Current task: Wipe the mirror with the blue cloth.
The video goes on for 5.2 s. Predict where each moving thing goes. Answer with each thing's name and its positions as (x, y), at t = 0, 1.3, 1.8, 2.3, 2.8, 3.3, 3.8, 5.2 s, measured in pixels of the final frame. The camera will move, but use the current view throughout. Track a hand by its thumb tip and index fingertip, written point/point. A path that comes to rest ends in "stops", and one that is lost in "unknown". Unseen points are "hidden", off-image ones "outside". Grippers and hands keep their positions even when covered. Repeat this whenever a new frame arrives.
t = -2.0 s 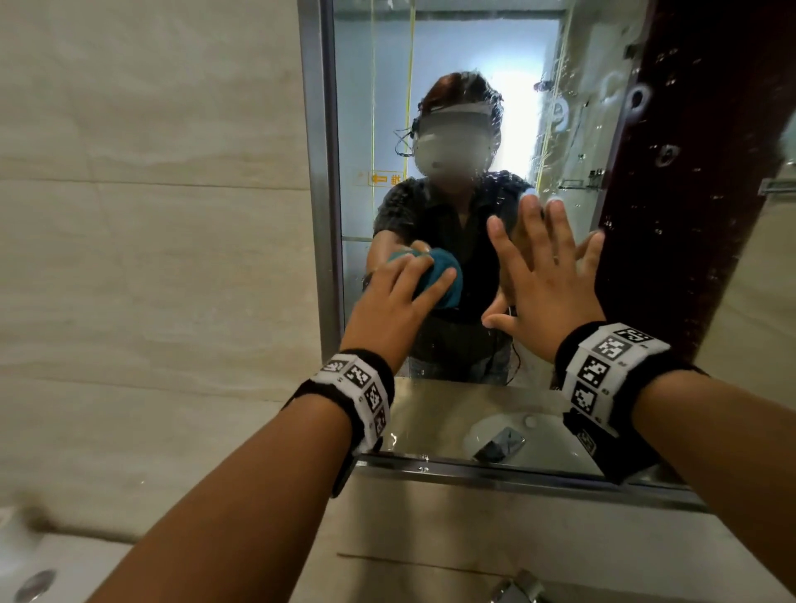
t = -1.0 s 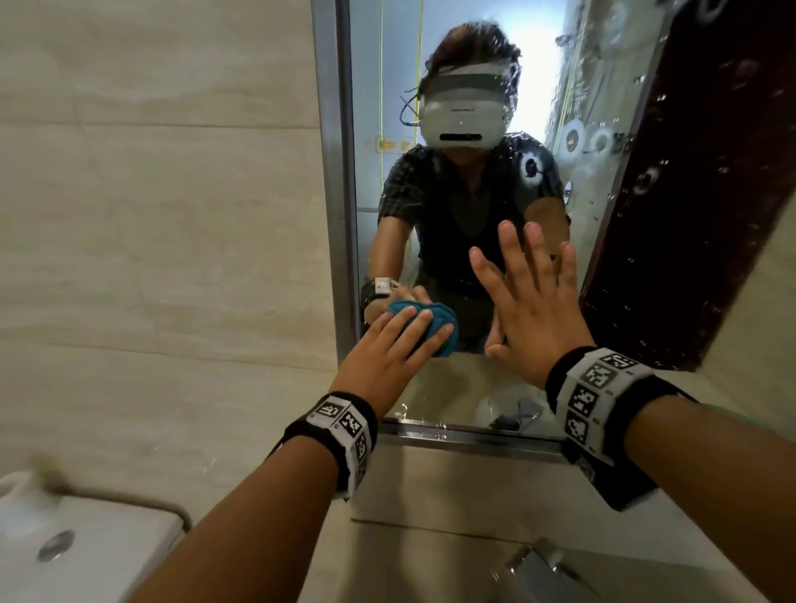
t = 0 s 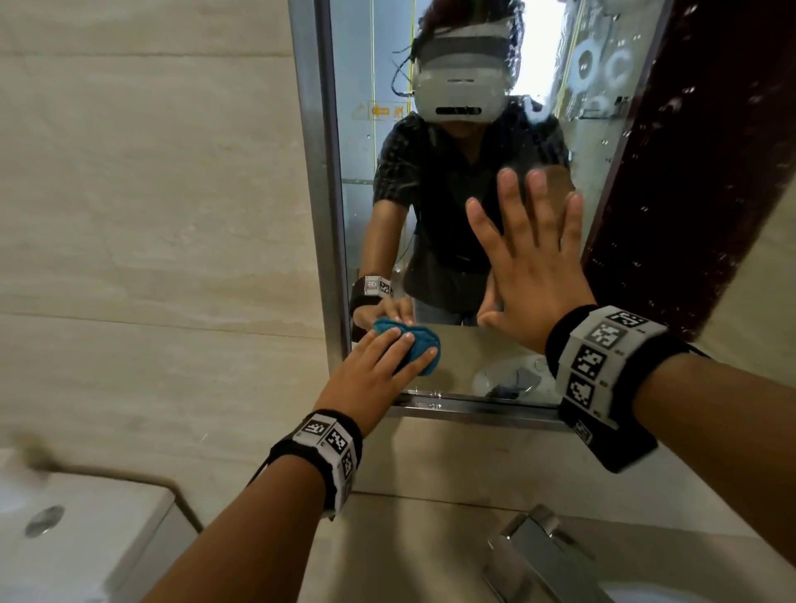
blue cloth: (408, 346) (435, 390) (449, 157) (536, 256) (625, 38) outside (617, 171) (539, 373)
left hand: (372, 412)/(417, 357) (411, 443)/(448, 404) (407, 228)/(451, 135) (509, 287)/(559, 265) (594, 107)/(647, 31) outside (589, 222)/(643, 177) (509, 414)/(552, 362)
right hand: (491, 313)/(479, 202) (542, 359)/(524, 280) (597, 252)/(613, 135) (619, 205)/(685, 48) (671, 148)/outside (669, 150)/outside (648, 227)/(698, 118) (597, 374)/(582, 309)

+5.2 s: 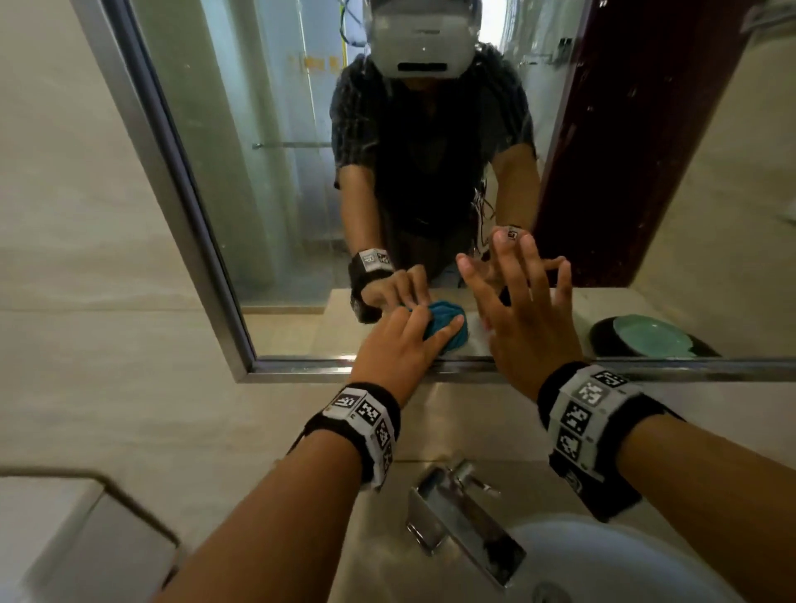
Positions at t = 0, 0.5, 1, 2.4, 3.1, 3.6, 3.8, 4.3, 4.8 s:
blue cloth: (440, 327) (440, 356) (509, 491) outside outside outside outside outside outside
left hand: (414, 370)/(451, 315) (432, 386)/(460, 340) (521, 457)/(509, 451) outside outside outside outside outside outside
right hand: (496, 323)/(469, 256) (507, 357)/(481, 289) (501, 539)/(504, 446) outside outside outside outside outside outside

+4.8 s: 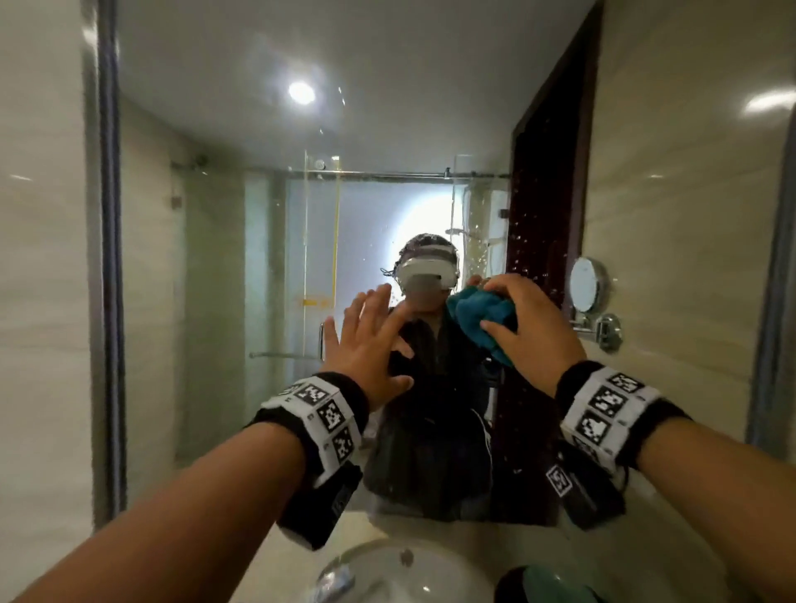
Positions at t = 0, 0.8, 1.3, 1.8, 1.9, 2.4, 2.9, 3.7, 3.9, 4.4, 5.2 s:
blue cloth: (486, 320) (462, 223) (438, 256) (434, 305) (439, 314) (436, 244) (478, 275) (443, 393) (450, 396) (452, 390) (433, 479)
left hand: (412, 376)/(410, 293) (428, 333)/(400, 222) (428, 334)/(398, 223) (428, 334)/(398, 223) (430, 335)/(398, 223) (429, 335)/(401, 222) (425, 399)/(411, 289) (430, 407)/(406, 300) (424, 417)/(407, 314) (417, 450)/(411, 366) (398, 501)/(398, 420)
right hand: (482, 321)/(483, 288) (472, 246)/(457, 219) (455, 279)/(432, 252) (463, 329)/(437, 300) (470, 345)/(440, 318) (451, 275)/(429, 234) (485, 300)/(467, 264) (447, 410)/(437, 392) (451, 405)/(446, 384) (464, 423)/(441, 386) (443, 500)/(423, 480)

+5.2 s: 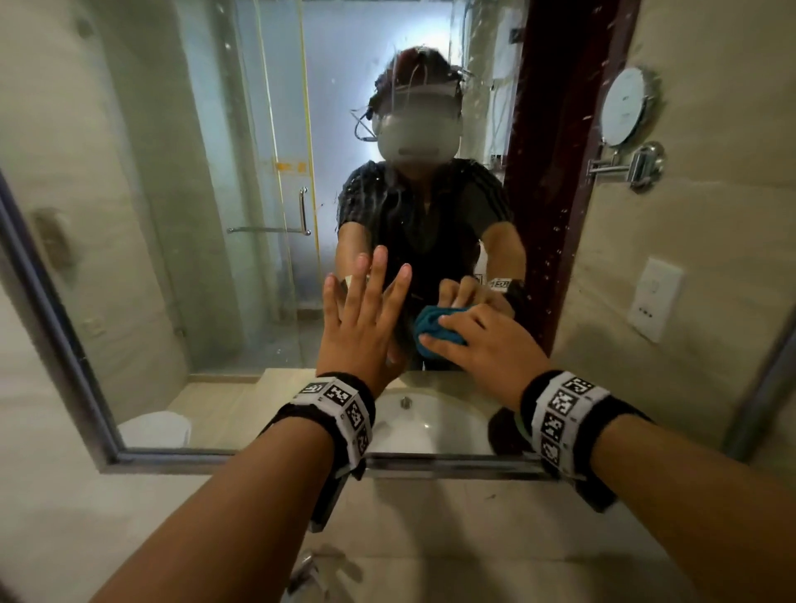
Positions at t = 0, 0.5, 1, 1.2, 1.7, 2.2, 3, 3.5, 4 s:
blue cloth: (442, 333) (429, 353) (467, 325) (440, 409) (493, 449) (525, 266) outside outside outside
left hand: (401, 358)/(399, 267) (408, 389)/(390, 298) (416, 425)/(403, 343) (421, 436)/(401, 356) (411, 444)/(402, 359) (481, 244)/(477, 93) (531, 84)/outside (530, 86)/outside outside
right hand: (453, 354)/(430, 335) (450, 394)/(420, 360) (458, 346)/(452, 319) (465, 454)/(431, 418) (510, 464)/(489, 452) (557, 310)/(517, 266) outside outside outside

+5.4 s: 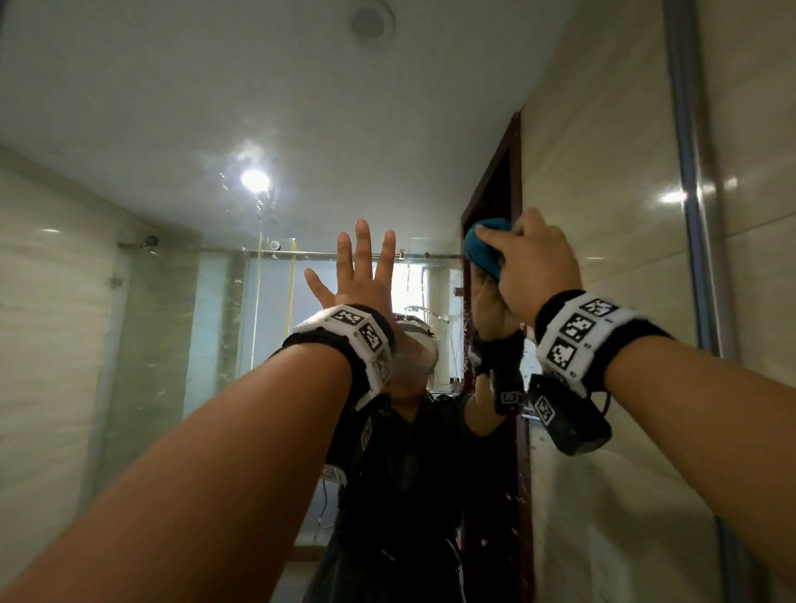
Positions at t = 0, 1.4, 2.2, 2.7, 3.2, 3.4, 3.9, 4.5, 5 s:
blue cloth: (488, 246) (499, 289) (469, 359) (536, 315) (541, 354) (521, 373) (536, 365) (542, 375) (535, 418)
left hand: (429, 356)/(385, 233) (450, 418)/(425, 287) (452, 419)/(424, 287) (458, 425)/(424, 289) (462, 431)/(423, 296) (467, 433)/(423, 297) (475, 452)/(425, 319) (464, 529)/(449, 383) (473, 546)/(450, 396)
right hand: (498, 262)/(478, 227) (505, 305)/(488, 267) (481, 401)/(452, 356) (543, 326)/(525, 293) (546, 366)/(530, 330) (519, 399)/(503, 357) (544, 375)/(528, 339) (549, 384)/(531, 347) (544, 444)/(519, 405)

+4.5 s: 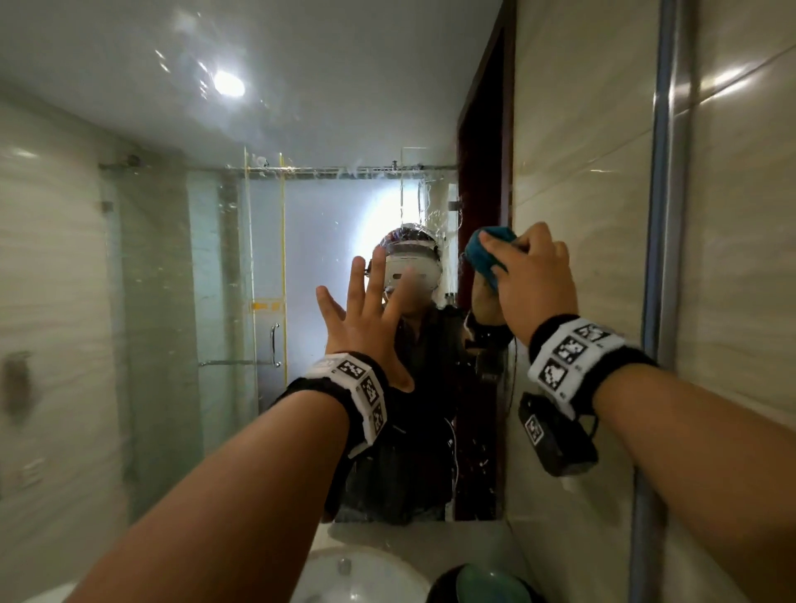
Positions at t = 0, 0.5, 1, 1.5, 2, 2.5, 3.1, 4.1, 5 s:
blue cloth: (491, 255) (483, 295) (481, 361) (457, 358) (467, 366) (451, 422) (450, 492) (405, 489) (396, 602)
left hand: (417, 388)/(403, 265) (425, 400)/(404, 277) (428, 414)/(409, 293) (402, 457)/(397, 350) (406, 478)/(397, 374) (407, 488)/(394, 383) (395, 521)/(387, 425) (374, 598)/(360, 484) outside/(351, 517)
right hand: (497, 263)/(482, 229) (490, 317)/(468, 284) (494, 399)/(466, 355) (461, 382)/(446, 346) (477, 388)/(458, 352) (460, 441)/(441, 412) (455, 511)/(434, 484) (420, 529)/(395, 488) outside

